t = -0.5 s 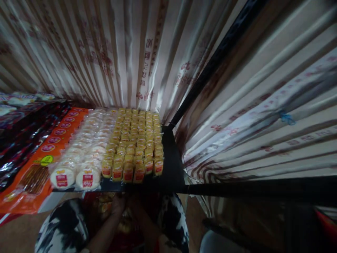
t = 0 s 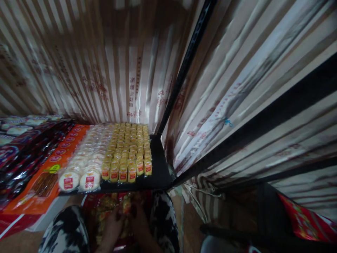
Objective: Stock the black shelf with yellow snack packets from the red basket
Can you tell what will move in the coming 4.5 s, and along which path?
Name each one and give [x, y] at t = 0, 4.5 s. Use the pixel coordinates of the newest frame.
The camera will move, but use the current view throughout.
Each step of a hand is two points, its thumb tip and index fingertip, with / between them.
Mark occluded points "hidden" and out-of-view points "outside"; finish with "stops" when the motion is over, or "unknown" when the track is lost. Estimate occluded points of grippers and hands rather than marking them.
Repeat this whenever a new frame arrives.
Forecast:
yellow snack packet: [126, 204] [151, 131]
left hand: [122, 213]/[124, 208] [109, 233]/[111, 232]
right hand: [130, 214]/[128, 204] [123, 229]/[120, 227]

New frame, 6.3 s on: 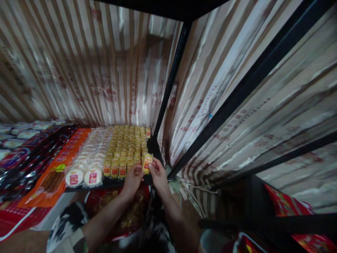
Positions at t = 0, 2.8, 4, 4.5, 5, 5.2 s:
yellow snack packet: [147, 163] [150, 135] stops
yellow snack packet: hidden hidden hidden hidden [114, 220] [122, 212]
left hand: [142, 171]/[143, 168] [153, 140]/[154, 138] [121, 201]/[124, 205] unknown

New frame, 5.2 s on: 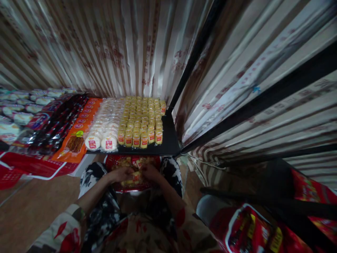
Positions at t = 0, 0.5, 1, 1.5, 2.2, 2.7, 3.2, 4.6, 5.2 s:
yellow snack packet: [137, 174] [151, 154] [169, 123] [170, 110] [165, 112] stops
left hand: [133, 177]/[133, 180] [153, 157]/[152, 156] [165, 125]/[165, 119] [167, 105]/[171, 103] [165, 111]/[167, 113] [166, 111]/[167, 113] [168, 113]/[169, 115] [125, 179]/[125, 177] [130, 169]/[129, 167]
right hand: [142, 172]/[139, 173] [159, 147]/[158, 147] [173, 123]/[174, 117] [173, 109]/[174, 104] [167, 113]/[167, 108] [166, 113]/[168, 107] [169, 114]/[169, 110] unknown

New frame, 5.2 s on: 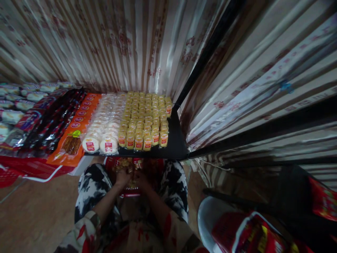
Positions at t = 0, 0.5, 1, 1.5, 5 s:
yellow snack packet: hidden [140, 170] [151, 162] [169, 144] [170, 115]
left hand: [131, 172]/[130, 169] [138, 170]/[140, 160] [146, 166]/[145, 160] [166, 150]/[163, 146] [131, 175]/[134, 175]

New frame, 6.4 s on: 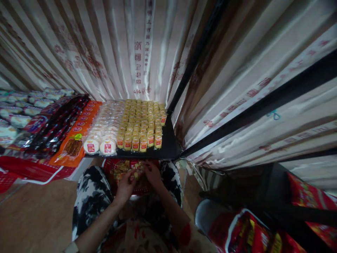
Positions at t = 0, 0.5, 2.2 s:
yellow snack packet: [138, 173] [151, 166] [168, 121]
right hand: [145, 167]/[143, 164] [160, 159]/[155, 164] [169, 126]/[169, 120]

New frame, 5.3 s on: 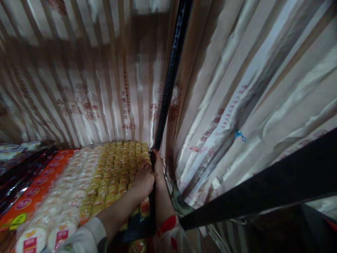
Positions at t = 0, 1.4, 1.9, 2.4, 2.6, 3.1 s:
left hand: [151, 178]/[153, 175] outside unknown

